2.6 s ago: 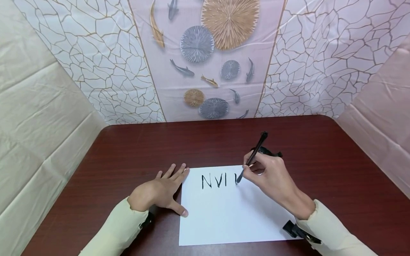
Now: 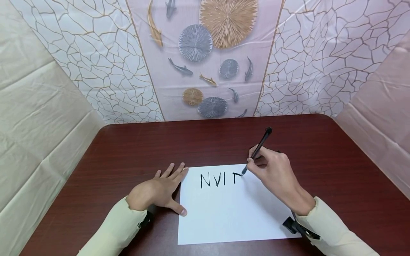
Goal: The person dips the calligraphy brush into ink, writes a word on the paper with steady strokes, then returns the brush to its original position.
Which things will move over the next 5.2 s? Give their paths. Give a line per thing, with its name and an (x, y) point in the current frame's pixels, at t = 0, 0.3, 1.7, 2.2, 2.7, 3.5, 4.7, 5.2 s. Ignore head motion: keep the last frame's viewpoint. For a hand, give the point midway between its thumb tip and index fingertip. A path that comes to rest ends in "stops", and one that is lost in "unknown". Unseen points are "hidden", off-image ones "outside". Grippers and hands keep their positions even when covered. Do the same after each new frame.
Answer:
black calligraphy brush: (256, 152) (257, 151) (248, 159) (254, 154) (266, 148) (257, 158) (256, 160) (271, 148)
right hand: (253, 158) (254, 158) (246, 167) (249, 162) (255, 157) (252, 164) (252, 166) (261, 158)

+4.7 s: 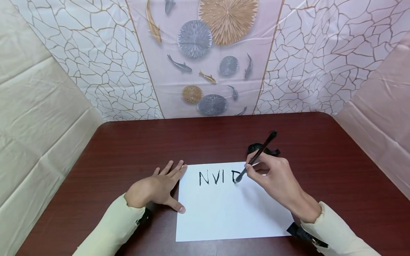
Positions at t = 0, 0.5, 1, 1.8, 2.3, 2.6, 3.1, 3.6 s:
black calligraphy brush: (255, 158) (270, 146) (257, 155) (258, 155) (272, 145) (275, 143) (270, 146) (268, 149)
right hand: (251, 164) (260, 156) (253, 163) (252, 163) (263, 153) (266, 151) (265, 152) (263, 157)

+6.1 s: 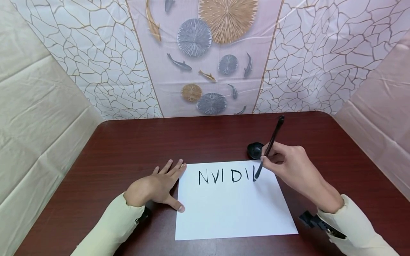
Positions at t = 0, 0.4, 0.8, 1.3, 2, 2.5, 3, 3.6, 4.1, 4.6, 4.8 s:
black calligraphy brush: (269, 149) (276, 141) (275, 142) (275, 146) (282, 139) (282, 139) (283, 140) (295, 133) (309, 122) (306, 124) (297, 128)
right hand: (266, 157) (271, 150) (270, 150) (272, 154) (275, 150) (274, 148) (277, 148) (287, 141) (298, 126) (302, 125) (296, 124)

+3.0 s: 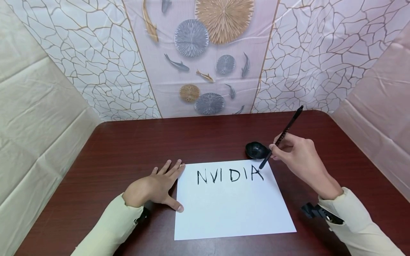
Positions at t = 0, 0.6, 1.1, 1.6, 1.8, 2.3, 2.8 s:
black calligraphy brush: (281, 139) (292, 132) (305, 121) (303, 123) (294, 127) (277, 133) hidden
right hand: (275, 147) (285, 140) (295, 125) (299, 124) (293, 123) (277, 130) unknown

